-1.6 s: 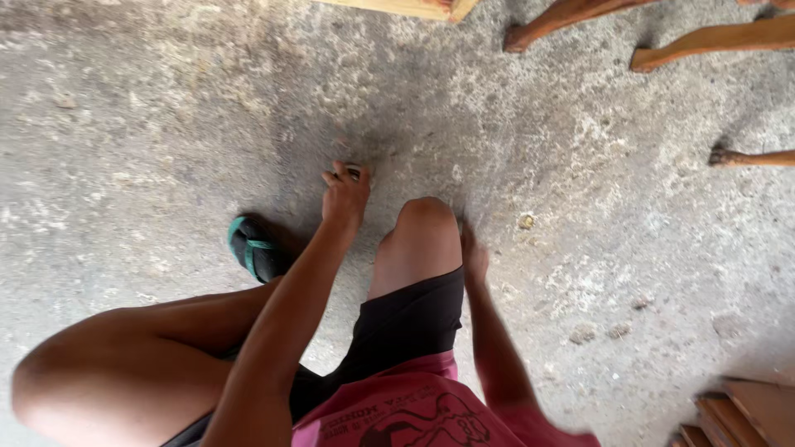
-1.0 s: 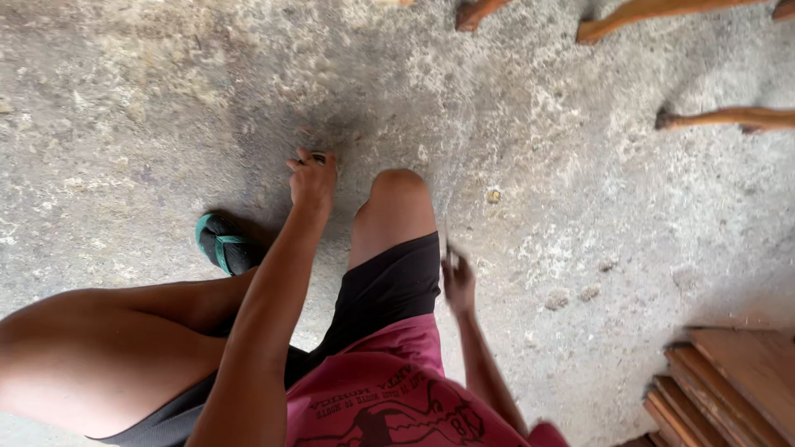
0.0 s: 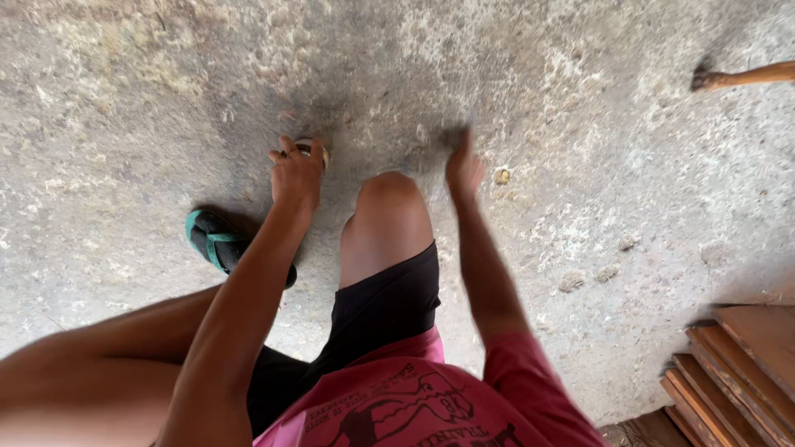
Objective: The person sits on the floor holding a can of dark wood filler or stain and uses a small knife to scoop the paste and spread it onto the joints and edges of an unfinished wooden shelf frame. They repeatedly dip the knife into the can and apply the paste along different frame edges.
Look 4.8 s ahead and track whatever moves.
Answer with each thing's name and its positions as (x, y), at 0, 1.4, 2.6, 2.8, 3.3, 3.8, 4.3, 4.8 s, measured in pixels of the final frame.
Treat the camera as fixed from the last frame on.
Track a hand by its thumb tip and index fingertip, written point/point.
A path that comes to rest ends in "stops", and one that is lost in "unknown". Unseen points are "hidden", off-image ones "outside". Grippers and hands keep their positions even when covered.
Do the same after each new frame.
small steel knife with dark grip: (466, 139) (487, 211) (465, 191) (456, 138) (450, 158) (466, 122) (471, 109) (469, 197)
left hand: (302, 189)/(312, 139) (298, 178)/(303, 136) (295, 173)/(301, 140) (293, 181)/(298, 138) (301, 194)/(303, 143) (301, 195)/(306, 143) (298, 187)/(305, 144) (303, 173)/(309, 138)
right hand: (457, 144)/(468, 118) (496, 225)/(490, 202) (462, 185)/(467, 158) (454, 136)/(461, 113) (441, 160)/(450, 140) (447, 143)/(458, 130) (451, 122)/(465, 97) (474, 223)/(472, 199)

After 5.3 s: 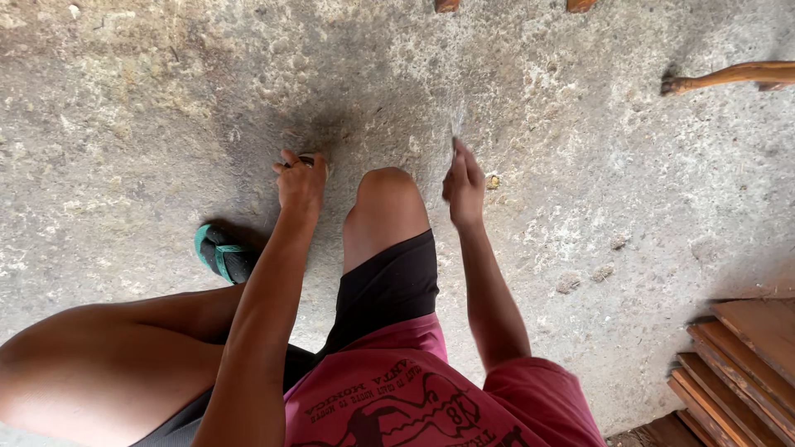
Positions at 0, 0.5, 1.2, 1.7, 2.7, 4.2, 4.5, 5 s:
small steel knife with dark grip: (455, 147) (452, 156) (434, 204) (433, 222) (486, 183) (452, 174) (436, 204) (457, 193)
left hand: (308, 195)/(312, 153) (305, 202)/(315, 160) (309, 199)/(318, 160) (307, 197)/(318, 162) (308, 187)/(312, 149) (321, 181)/(333, 150) (318, 185)/(332, 149) (314, 187)/(326, 153)
right hand: (458, 151)/(454, 131) (441, 163)/(450, 141) (425, 210)/(438, 180) (427, 221)/(433, 189) (502, 204)/(480, 189) (434, 173)/(442, 153) (427, 196)/(436, 177) (442, 259)/(448, 248)

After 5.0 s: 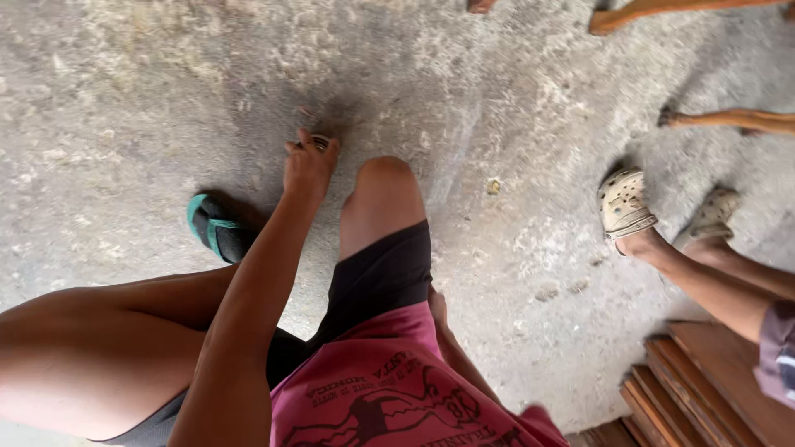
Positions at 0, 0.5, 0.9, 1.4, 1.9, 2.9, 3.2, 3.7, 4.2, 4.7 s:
small steel knife with dark grip: (461, 199) (493, 188) (484, 139) (469, 137) (467, 130) (465, 281) (497, 138) (472, 104) (405, 70) (440, 72)
yellow can of wood filler: (319, 147) (314, 145) (317, 138) (316, 137) (313, 137) (316, 135) (300, 103) (311, 74) hidden hidden
left hand: (316, 174)/(333, 141) (310, 177)/(325, 131) (319, 148)/(327, 127) (309, 170)/(328, 129) (309, 162)/(325, 122) (320, 155)/(330, 121) (311, 118)/(319, 83) (329, 112)/(342, 61) (412, 88)/(404, 81) (343, 95)/(348, 69)
right hand: (434, 262)/(441, 251) (508, 207)/(491, 183) (482, 122)/(498, 101) (451, 151)/(465, 136) (451, 155)/(455, 145) (470, 251)/(465, 249) (496, 177)/(493, 161) (470, 123)/(473, 88) (416, 96)/(411, 53) (431, 100)/(437, 96)

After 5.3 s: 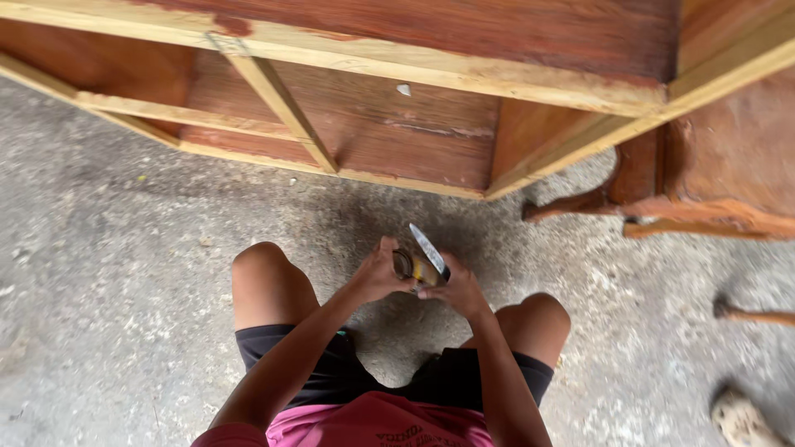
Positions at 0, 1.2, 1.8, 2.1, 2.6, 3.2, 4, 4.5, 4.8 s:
small steel knife with dark grip: (434, 256) (488, 219) (417, 247) (396, 259) (401, 242) (401, 245) (396, 250) (390, 256) (392, 266)
yellow can of wood filler: (407, 267) (395, 233) (388, 238) (385, 244) (394, 246) (394, 251) (394, 260) stops
left hand: (414, 284)/(395, 244) (353, 216)/(397, 210) (341, 213)/(383, 201) (340, 217)/(384, 205) (348, 218)/(389, 210) (348, 220)/(392, 215) (358, 220)/(406, 221) stops
right hand: (419, 292)/(434, 252) (495, 244)/(495, 217) (431, 255)/(433, 241) (409, 261)/(411, 264) (419, 259)/(409, 250) (412, 256)/(418, 264) (411, 274)/(407, 270) (399, 275)/(405, 278) (408, 272)/(409, 278)

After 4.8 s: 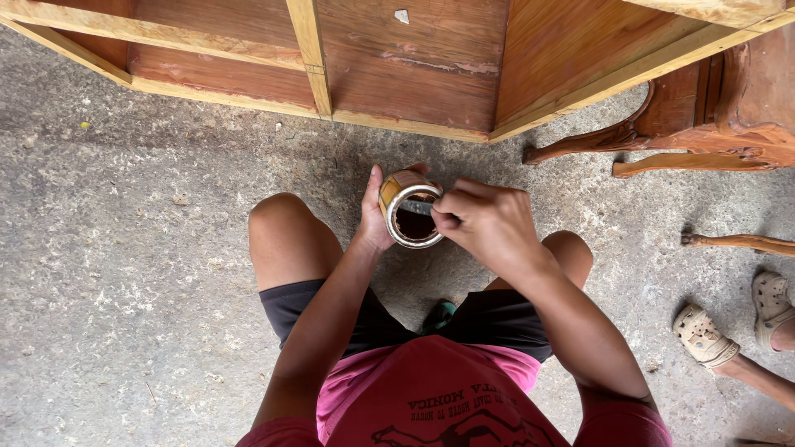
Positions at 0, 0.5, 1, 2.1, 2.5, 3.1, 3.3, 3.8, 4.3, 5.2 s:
small steel knife with dark grip: (429, 209) (471, 207) (614, 33) (631, 41) (636, 25) (658, 28) (663, 16) (669, 5) (677, 5) outside
yellow can of wood filler: (411, 210) (410, 190) (396, 182) (392, 188) (389, 188) (390, 192) (392, 192) (393, 192) (383, 192) (401, 188)
left hand: (371, 165)/(424, 168) (365, 160)/(416, 154) (353, 159)/(397, 154) (349, 161)/(398, 152) (344, 164)/(392, 154) (345, 166)/(395, 158) (347, 166)/(397, 157) (350, 166)/(401, 157) (339, 167)/(390, 157) (352, 164)/(400, 153)
right hand: (445, 215)/(450, 220) (481, 223)/(480, 206) (613, 48)/(608, 17) (607, 41)/(591, 12) (610, 27)/outside (614, 39)/(596, 2) (618, 17)/outside (630, 21)/outside (623, 29)/outside outside

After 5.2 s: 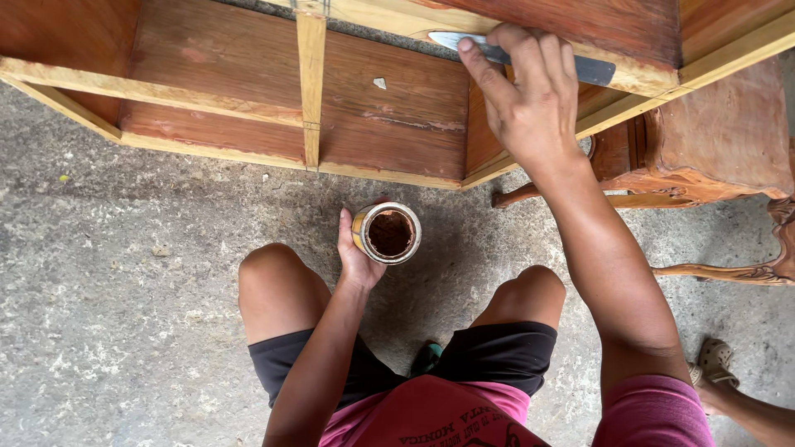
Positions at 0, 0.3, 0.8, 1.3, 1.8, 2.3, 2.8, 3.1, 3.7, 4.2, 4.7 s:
small steel knife with dark grip: (522, 57) (461, 52) (428, 13) (422, 32) (428, 35) (428, 28) (424, 18) (427, 26) (416, 31) (429, 38) (422, 17)
yellow can of wood filler: (386, 232) (397, 224) (398, 219) (388, 217) (384, 218) (382, 217) (379, 219) (378, 218) (380, 220) (377, 219) (384, 220)
left hand: (341, 211)/(385, 200) (347, 205)/(389, 193) (347, 205)/(387, 192) (338, 204)/(379, 188) stops
right hand: (491, 67)/(465, 47) (441, 64)/(412, 45) (397, 22)/(370, 8) (391, 38)/(373, 17) (413, 46)/(365, 19) (408, 44)/(371, 15) (401, 27)/(363, 5) (399, 32)/(366, 12) (398, 39)/(354, 10) (408, 35)/(373, 16) (402, 27)/(357, 3)

